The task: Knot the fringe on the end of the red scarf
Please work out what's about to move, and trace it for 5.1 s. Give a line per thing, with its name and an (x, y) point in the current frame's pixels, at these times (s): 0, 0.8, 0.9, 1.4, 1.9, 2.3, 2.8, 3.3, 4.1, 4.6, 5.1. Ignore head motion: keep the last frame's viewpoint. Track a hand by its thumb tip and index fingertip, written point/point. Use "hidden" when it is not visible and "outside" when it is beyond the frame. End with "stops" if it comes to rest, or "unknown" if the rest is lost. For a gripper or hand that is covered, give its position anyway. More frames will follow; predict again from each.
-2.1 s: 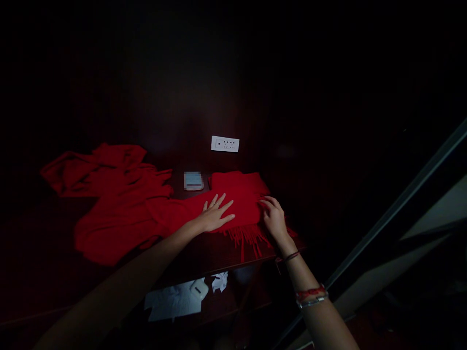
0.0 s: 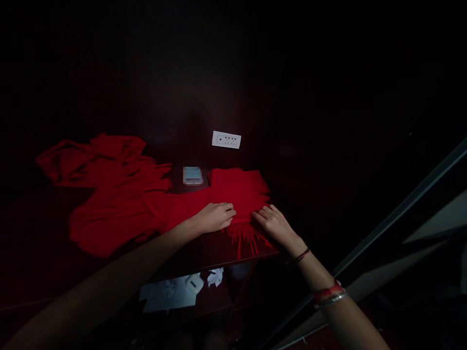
long red fringed scarf: (175, 208) (174, 208) (174, 207) (173, 206) (172, 206) (171, 205) (163, 204) (163, 202) (172, 197) (169, 198) (167, 198)
left hand: (232, 219)/(233, 217) (232, 220)/(238, 209) (230, 219)/(237, 209) (224, 206)/(222, 193) (224, 210)/(214, 194) (223, 211)/(211, 195) (211, 209)/(207, 192) (201, 231)/(208, 211) (191, 212)/(191, 214) (194, 215)/(191, 215) (193, 217)/(190, 217)
right hand: (258, 219)/(251, 215) (257, 220)/(253, 205) (257, 226)/(254, 208) (238, 194)/(239, 181) (227, 193)/(230, 182) (231, 194)/(233, 186) (232, 179)/(232, 174) (235, 177)/(231, 177) (203, 226)/(201, 214) (213, 219)/(211, 213) (216, 217)/(215, 215)

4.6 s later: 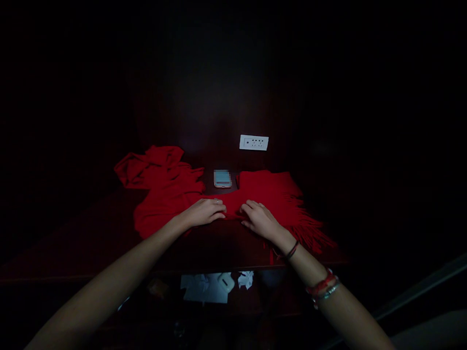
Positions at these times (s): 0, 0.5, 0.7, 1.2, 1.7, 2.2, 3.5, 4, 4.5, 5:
left hand: (226, 215)/(223, 215) (225, 217)/(222, 217) (224, 218)/(220, 218) (218, 221)/(216, 220) (220, 222)/(220, 220) (226, 222)/(225, 223) (218, 221)/(219, 222) (225, 227)/(228, 226) (223, 230)/(225, 225) (219, 216)/(223, 215)
right hand: (244, 221)/(241, 214) (247, 219)/(245, 216) (248, 221)/(246, 216) (250, 220)/(250, 220) (253, 218)/(253, 218) (252, 220)/(254, 220) (242, 224)/(242, 222) (238, 227)/(237, 226) (239, 229)/(239, 230) (239, 230)/(240, 232)

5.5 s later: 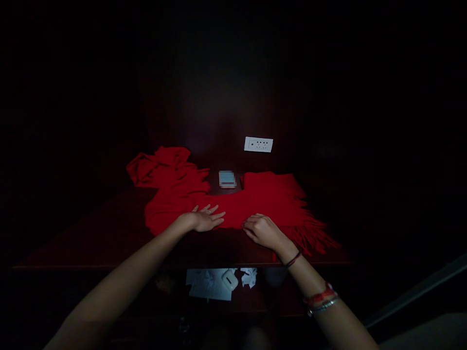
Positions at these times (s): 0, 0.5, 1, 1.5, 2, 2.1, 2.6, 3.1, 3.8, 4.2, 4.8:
left hand: (222, 221)/(225, 213) (231, 217)/(233, 206) (225, 210)/(217, 201) (233, 226)/(236, 214) (228, 221)/(228, 224) (226, 221)/(228, 223) (229, 227)/(233, 226) (233, 224)/(233, 225) (232, 224)/(230, 225) (240, 226)/(240, 224) (240, 225)/(238, 224)
right hand: (246, 230)/(244, 231) (246, 230)/(245, 231) (245, 229)/(243, 230) (246, 228)/(243, 227) (245, 224)/(245, 222) (246, 223)/(246, 223) stops

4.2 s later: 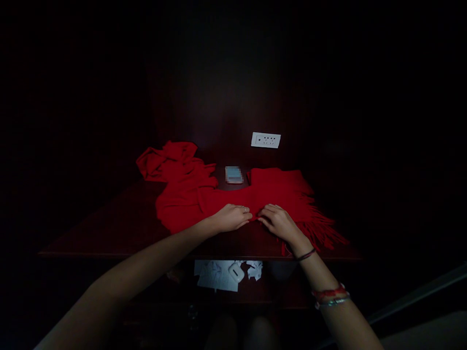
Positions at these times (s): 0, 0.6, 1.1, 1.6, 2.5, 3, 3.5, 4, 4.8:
long red fringed scarf: (216, 199) (216, 199) (216, 198) (216, 196) (217, 196) (217, 197) (219, 207) (213, 206) (209, 207)
left hand: (248, 221)/(248, 219) (248, 220)/(246, 219) (250, 218)/(247, 220) (241, 218)/(240, 219) (238, 220)/(238, 220) (238, 221)/(236, 222) (215, 206)/(218, 203) (180, 214)/(173, 192) (167, 195)/(165, 185)
right hand: (259, 219)/(259, 218) (257, 219)/(257, 220) (254, 221)/(253, 219) (253, 221)/(254, 220) (252, 219)/(253, 220) (250, 221)/(251, 222) (276, 192)/(272, 194) (222, 219)/(221, 209) (226, 218)/(224, 212)

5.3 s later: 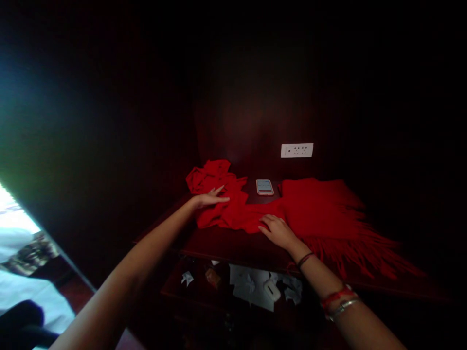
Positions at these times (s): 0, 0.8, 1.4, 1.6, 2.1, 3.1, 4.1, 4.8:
long red fringed scarf: (242, 217) (230, 216) (230, 216) (229, 218) (232, 215) (228, 211) stops
left hand: (228, 199)/(226, 189) (191, 199)/(194, 187) (194, 204)/(198, 200) (201, 224)/(209, 218) (219, 220)/(225, 220) (247, 224)/(247, 224) (246, 227)/(246, 228) (247, 228)/(247, 229)

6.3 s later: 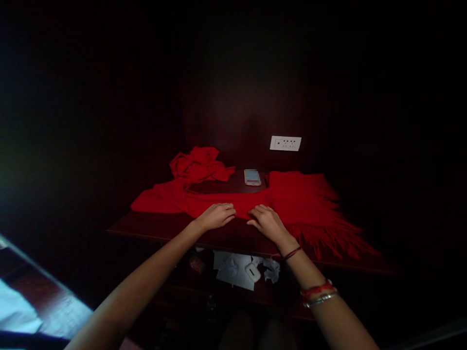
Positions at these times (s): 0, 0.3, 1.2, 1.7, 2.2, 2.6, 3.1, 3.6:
left hand: (235, 216)/(233, 216) (235, 218)/(234, 217) (235, 218)/(234, 217) (234, 217)/(233, 218) (234, 217)/(235, 218) (238, 216)/(238, 217) (253, 220)/(252, 205) (255, 206)/(255, 201)
right hand: (249, 220)/(250, 218) (250, 219)/(250, 219) (249, 219)/(248, 219) (244, 219)/(244, 221) (256, 220)/(255, 222) (261, 221)/(258, 221) (285, 218)/(283, 207) (285, 216)/(283, 206)

